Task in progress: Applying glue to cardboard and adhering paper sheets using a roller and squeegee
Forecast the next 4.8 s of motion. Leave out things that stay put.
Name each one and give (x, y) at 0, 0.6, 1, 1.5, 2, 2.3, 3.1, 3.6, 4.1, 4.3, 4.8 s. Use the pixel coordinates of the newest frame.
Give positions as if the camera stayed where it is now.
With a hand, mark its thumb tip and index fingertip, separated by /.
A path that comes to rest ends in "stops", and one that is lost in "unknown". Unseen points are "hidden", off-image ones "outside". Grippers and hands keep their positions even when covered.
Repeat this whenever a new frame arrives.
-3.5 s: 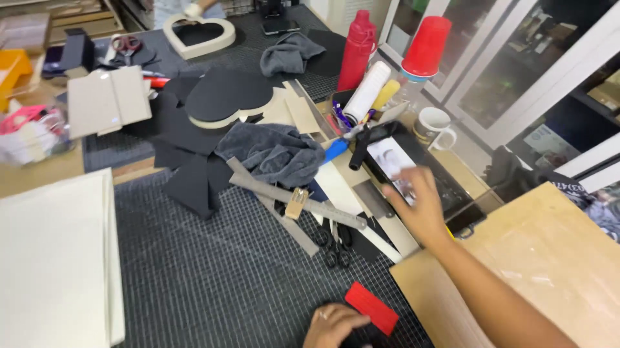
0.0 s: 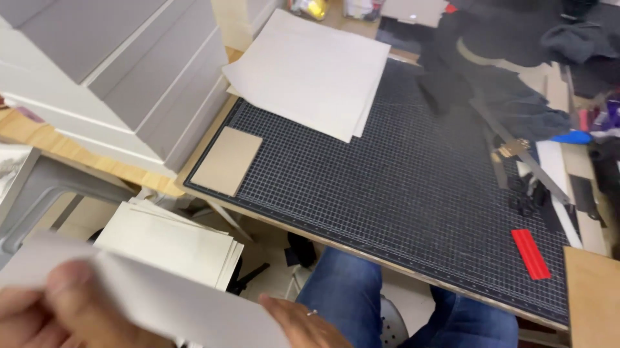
white paper sheet with cardboard panel: (165, 302) (400, 184) (408, 197) (409, 201) (391, 180) stops
small cardboard rectangle: (228, 160) (228, 160) (235, 153) (227, 148) (528, 256) outside outside outside outside outside outside
small cardboard rectangle: hidden hidden hidden hidden (548, 258) outside outside outside outside outside outside
left hand: (82, 250)/(71, 266) (478, 230)/(487, 197) (258, 174)/(223, 145) (241, 170)/(196, 139) (507, 286)/(473, 220) outside/(602, 305) outside outside outside outside outside
right hand: outside/(267, 288) (484, 247)/(483, 245) (490, 247)/(489, 245) (499, 259)/(511, 255) (510, 323)/(496, 260) outside/(605, 341) outside outside outside outside outside

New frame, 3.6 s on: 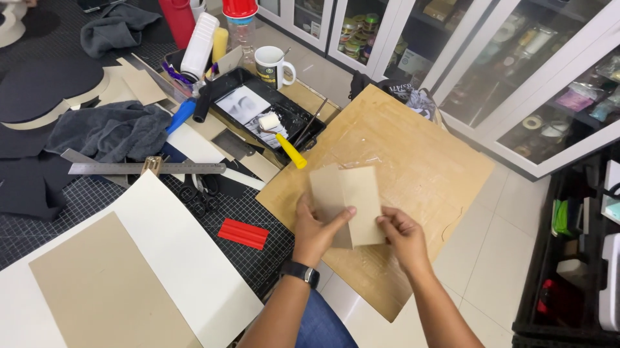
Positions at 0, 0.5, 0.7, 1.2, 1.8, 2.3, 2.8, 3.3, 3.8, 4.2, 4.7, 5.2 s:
small cardboard rectangle: (363, 205) (385, 193) (378, 193) (377, 191) (354, 193) stops
glue roller with yellow handle: (281, 139) (281, 139) (281, 139) (281, 139) (281, 138) (289, 123) (253, 96) (264, 107) (251, 106) (258, 95) (280, 119) (269, 111)
left hand: (363, 206)/(311, 190) (335, 218)/(307, 187) (333, 217)/(308, 186) (333, 218)/(310, 189) (295, 188)/(294, 169) (288, 179)/(291, 160) (288, 175)/(291, 160) (291, 174)/(291, 157) (290, 172)/(291, 157) stops
right hand: (379, 220)/(377, 209) (407, 204)/(407, 191) (400, 202)/(400, 189) (400, 202)/(401, 189) (293, 157)/(293, 137) (299, 131)/(297, 123) (259, 105)/(256, 95) (266, 108)/(264, 102) (253, 105)/(251, 101) (261, 101)/(261, 97) (282, 119)/(280, 112) (275, 114)/(274, 109)

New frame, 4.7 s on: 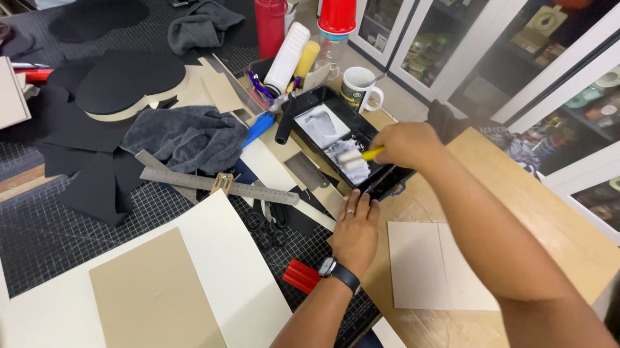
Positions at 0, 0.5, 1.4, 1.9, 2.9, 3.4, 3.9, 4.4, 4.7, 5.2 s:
glue roller with yellow handle: (369, 155) (358, 143) (376, 157) (480, 234) (455, 301) (436, 256) (423, 252) (413, 273) (411, 258) (448, 341)
left hand: (370, 216)/(374, 201) (367, 216)/(374, 201) (363, 222)/(372, 204) (392, 313)/(389, 272) (392, 327)/(385, 267) (391, 326)/(383, 268) (391, 326)/(382, 269) (390, 325)/(379, 264) stops
right hand: (374, 157)/(371, 147) (366, 149)/(364, 142) (382, 154)/(380, 149) (494, 257)/(490, 233) (464, 320)/(461, 301) (446, 280)/(444, 265) (430, 277)/(428, 264) (424, 301)/(422, 283) (421, 281)/(420, 266) outside/(462, 345)

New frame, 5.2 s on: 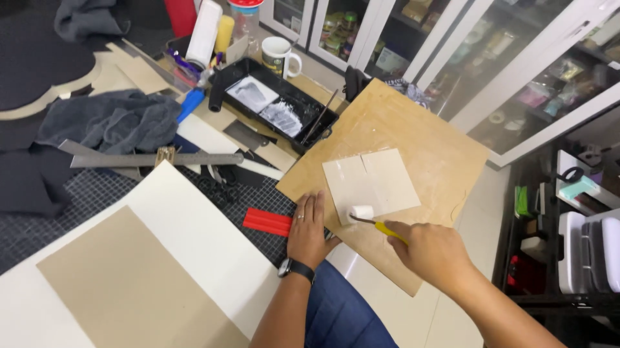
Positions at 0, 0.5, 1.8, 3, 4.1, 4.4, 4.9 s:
glue roller with yellow handle: (379, 225) (364, 197) (417, 210) (444, 173) (264, 91) (303, 104) (292, 104)
left hand: (339, 238)/(320, 191) (339, 239)/(320, 190) (355, 237)/(321, 189) (341, 214)/(318, 185) (332, 206)/(315, 186) stops
right hand: (393, 239)/(390, 228) (377, 214)/(372, 202) (429, 215)/(424, 206) (455, 184)/(449, 169) (269, 92)/(268, 86) (307, 106)/(305, 102) (300, 106)/(295, 105)

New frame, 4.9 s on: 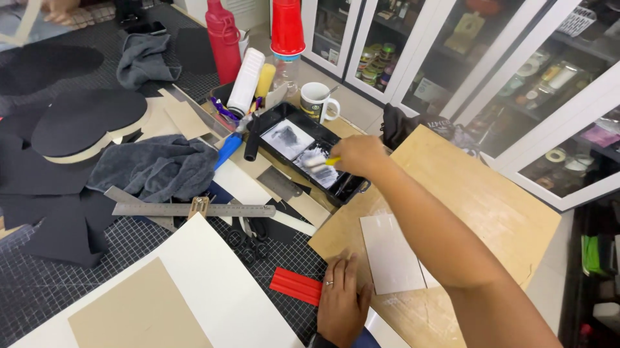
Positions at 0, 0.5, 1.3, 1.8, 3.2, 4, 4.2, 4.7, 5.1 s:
glue roller with yellow handle: (331, 161) (350, 151) (454, 271) (453, 284) (472, 260) (467, 234) (482, 274) (459, 258) (465, 305)
right hand: (340, 164)/(335, 162) (361, 163)/(358, 151) (471, 290)/(458, 272) (469, 300)/(458, 282) (494, 278)/(485, 271) (484, 251)/(471, 237) (501, 292)/(489, 274) (470, 273)/(463, 258) (481, 313)/(472, 297)

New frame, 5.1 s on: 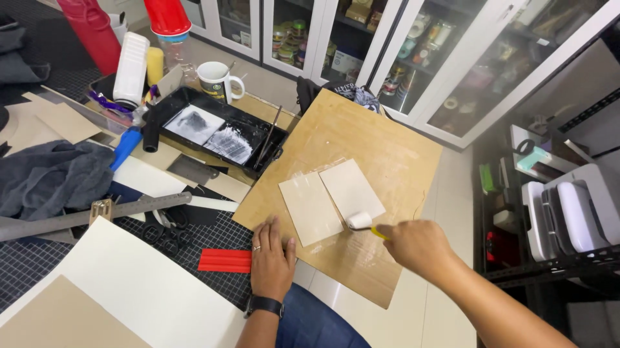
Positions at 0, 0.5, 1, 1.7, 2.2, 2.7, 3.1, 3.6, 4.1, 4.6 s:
glue roller with yellow handle: (375, 231) (364, 236) (352, 236) (312, 187) (309, 200) (311, 222) (303, 212) (327, 250) (349, 222) (335, 225)
right hand: (386, 233)/(380, 224) (375, 241)/(368, 231) (361, 238)/(359, 232) (323, 203)/(318, 190) (320, 214)/(318, 200) (322, 235)/(320, 222) (317, 230)/(315, 220) (341, 259)/(336, 247) (370, 221)/(358, 219) (359, 224)/(343, 222)

